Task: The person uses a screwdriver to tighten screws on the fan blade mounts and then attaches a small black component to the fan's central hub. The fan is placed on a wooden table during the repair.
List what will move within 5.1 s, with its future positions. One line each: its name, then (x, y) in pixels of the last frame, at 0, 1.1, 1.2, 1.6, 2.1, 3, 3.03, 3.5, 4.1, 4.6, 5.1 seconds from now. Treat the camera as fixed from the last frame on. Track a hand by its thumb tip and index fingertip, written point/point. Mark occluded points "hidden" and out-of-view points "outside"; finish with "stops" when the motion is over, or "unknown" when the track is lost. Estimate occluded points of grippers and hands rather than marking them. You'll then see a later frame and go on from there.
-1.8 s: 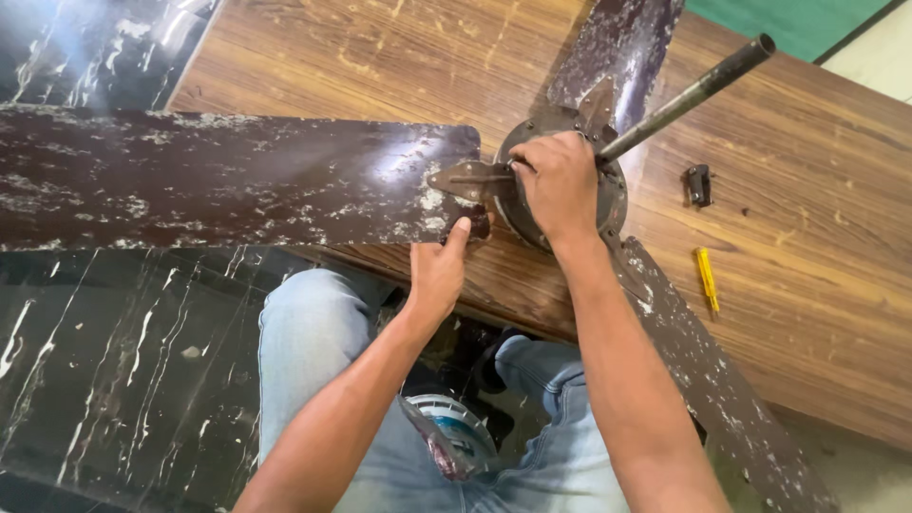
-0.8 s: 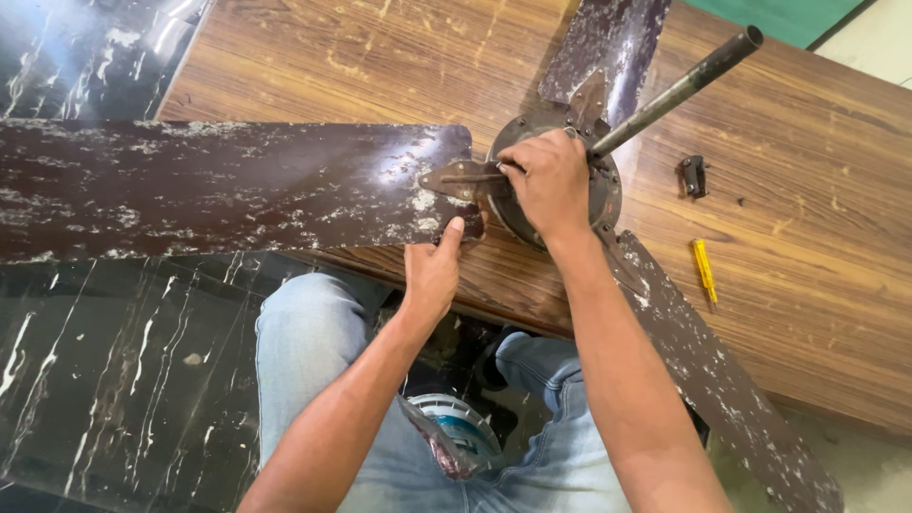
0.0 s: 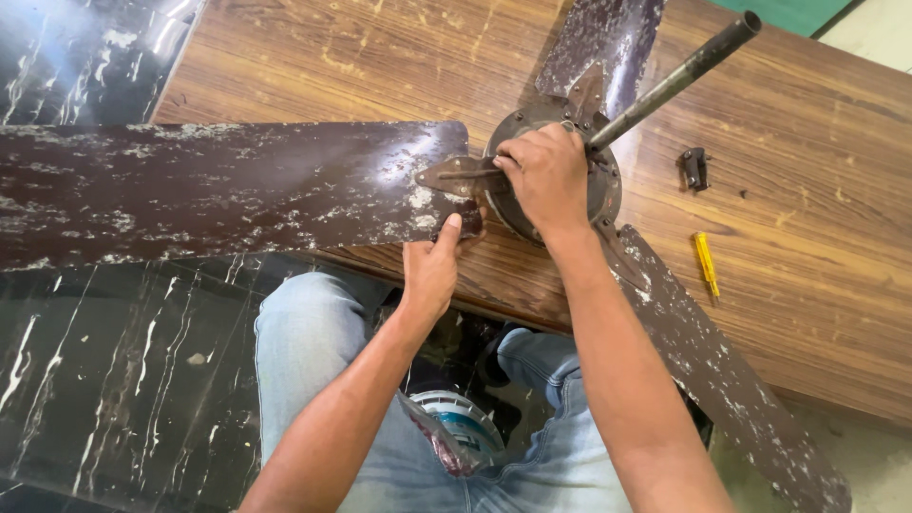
yellow screwdriver: (707, 265) (707, 265) (707, 265) (707, 265) (707, 265) (707, 265) (707, 265) (707, 265) (700, 248) (695, 238) (627, 175)
brown fan blade with chipped paint: (228, 191) (235, 189) (236, 188) (238, 187) (240, 187) (242, 187) (242, 187) (241, 187) (257, 190) (276, 193) (261, 188)
right hand: (496, 160)/(502, 156) (496, 164)/(510, 162) (495, 163)/(511, 164) (501, 164)/(506, 160) (503, 166)/(502, 157) (501, 165)/(511, 162) (501, 166)/(511, 162) (497, 170)/(511, 162) (637, 191)/(642, 175) (692, 250)/(696, 243) (642, 173)/(647, 141)

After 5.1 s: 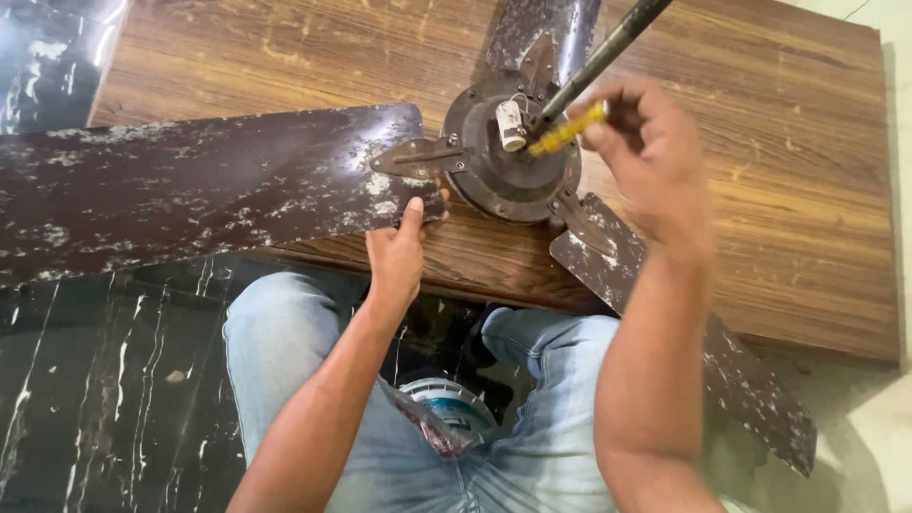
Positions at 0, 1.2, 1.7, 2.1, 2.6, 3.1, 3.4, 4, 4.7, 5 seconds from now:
yellow screwdriver: (567, 130) (482, 108) (478, 115) (480, 122) (478, 138) (474, 149) (480, 144) (483, 124) (482, 100) (477, 99)
brown fan blade with chipped paint: (204, 188) (195, 185) (192, 188) (186, 187) (185, 185) (185, 186) (185, 186) (184, 187) (198, 168) (196, 173)
right hand: (588, 128)/(589, 94) (494, 109)/(497, 74) (486, 122)/(487, 88) (489, 134)/(485, 98) (490, 155)/(487, 126) (485, 176)/(482, 143) (492, 154)/(492, 127) (495, 129)/(501, 104) (479, 96)/(494, 44) (478, 98)/(484, 43)

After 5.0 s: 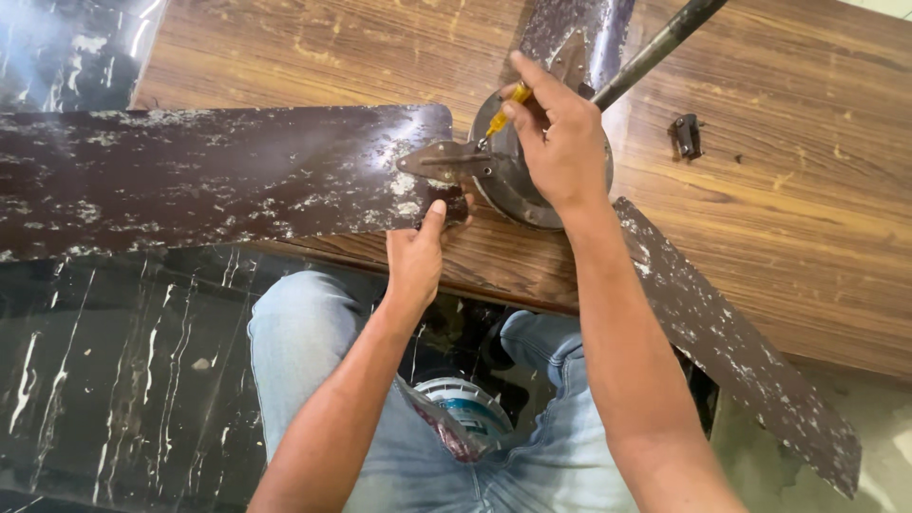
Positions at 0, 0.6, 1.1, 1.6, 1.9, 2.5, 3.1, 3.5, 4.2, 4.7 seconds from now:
yellow screwdriver: (507, 110) (511, 118) (512, 118) (511, 117) (510, 119) (512, 120) (514, 118) (511, 121) (510, 126) (507, 129)
right hand: (506, 106)/(514, 50) (498, 120)/(519, 64) (507, 115)/(523, 58) (506, 117)/(524, 52) (506, 123)/(513, 68) (502, 121)/(524, 62) (516, 124)/(535, 48) (508, 123)/(526, 50) (496, 128)/(518, 63) (493, 131)/(515, 64)

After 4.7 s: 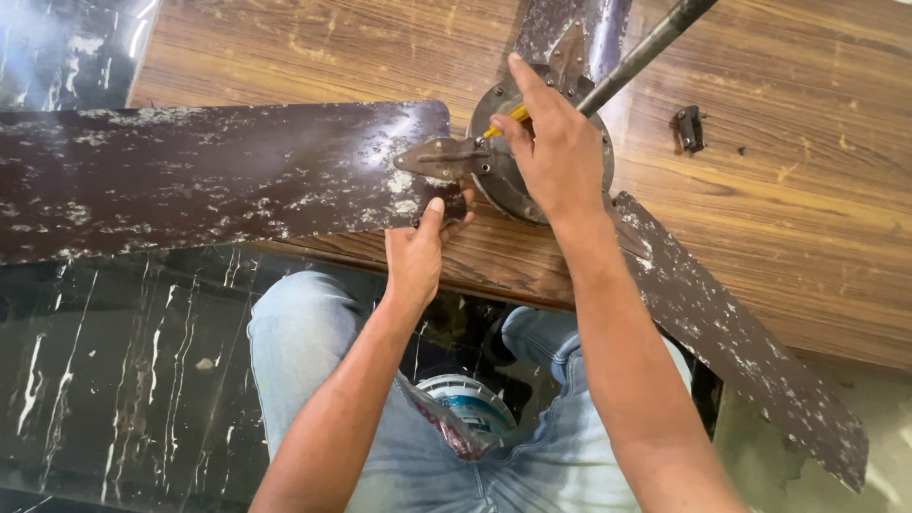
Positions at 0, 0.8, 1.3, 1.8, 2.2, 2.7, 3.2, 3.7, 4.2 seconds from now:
right hand: (493, 123)/(515, 53) (502, 123)/(509, 48) (505, 125)/(515, 47) (504, 124)/(518, 46) (501, 126)/(512, 48) (506, 127)/(518, 50) (503, 123)/(510, 55) (506, 119)/(504, 57) (506, 111)/(512, 78)

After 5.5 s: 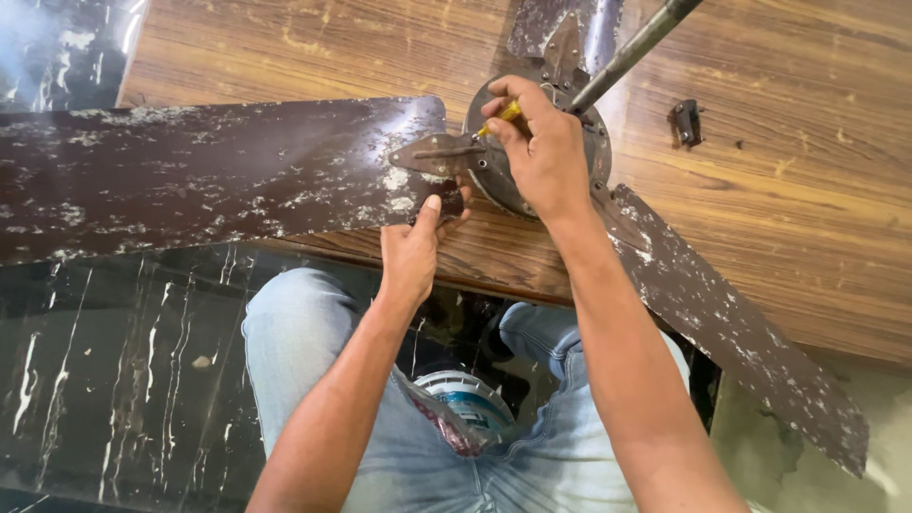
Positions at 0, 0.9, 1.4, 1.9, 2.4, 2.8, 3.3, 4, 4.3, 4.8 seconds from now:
yellow screwdriver: (502, 117) (704, 159) (670, 157) (657, 177) stops
brown fan blade with chipped paint: (218, 175) (254, 180) (264, 185) (278, 183) (244, 182) (235, 179) (230, 179) stops
small dark screw: (738, 144) (738, 144) (738, 144) (738, 144) (735, 162) (641, 162) (484, 162) stops
right hand: (493, 120)/(494, 85) (685, 164)/(712, 125) (664, 170)/(665, 147) (738, 161)/(749, 131) (751, 160)/(740, 152) (718, 141)/(710, 129) (493, 166)/(489, 152) (481, 167)/(479, 157) (483, 171)/(482, 153) (675, 179)/(682, 152)

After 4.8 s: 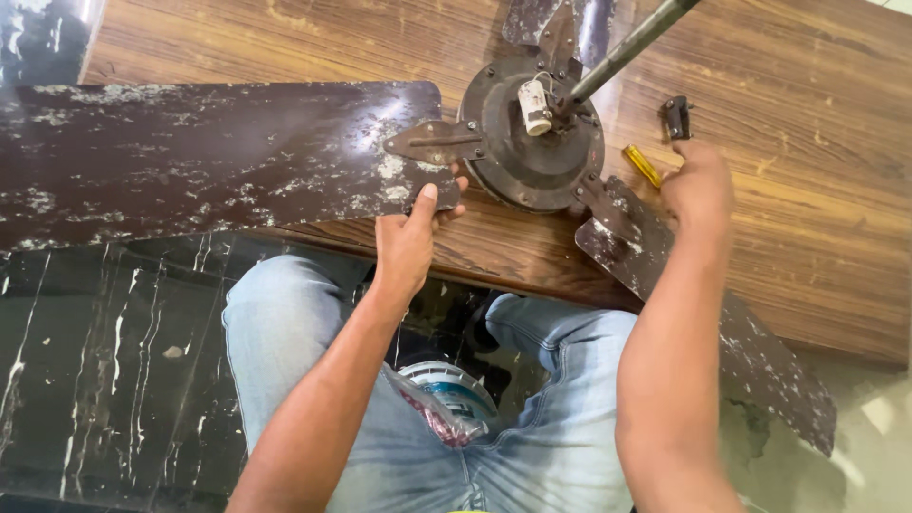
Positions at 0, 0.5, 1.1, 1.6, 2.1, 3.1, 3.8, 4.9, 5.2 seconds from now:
yellow screwdriver: (646, 170) (671, 148) (583, 116) (534, 131) (533, 132) (523, 131) (523, 133) (539, 143) (628, 157)
brown fan blade with chipped paint: (217, 160) (221, 160) (235, 156) (237, 155) (236, 155) (236, 155) (237, 155) (233, 161) (230, 160)
right hand: (667, 175)/(675, 149) (679, 168)/(677, 156) (577, 127)/(621, 66) (526, 140)/(546, 100) (524, 140)/(545, 105) (521, 139)/(536, 84) (520, 133)/(539, 76) (533, 139)/(548, 131) (616, 134)/(635, 141)

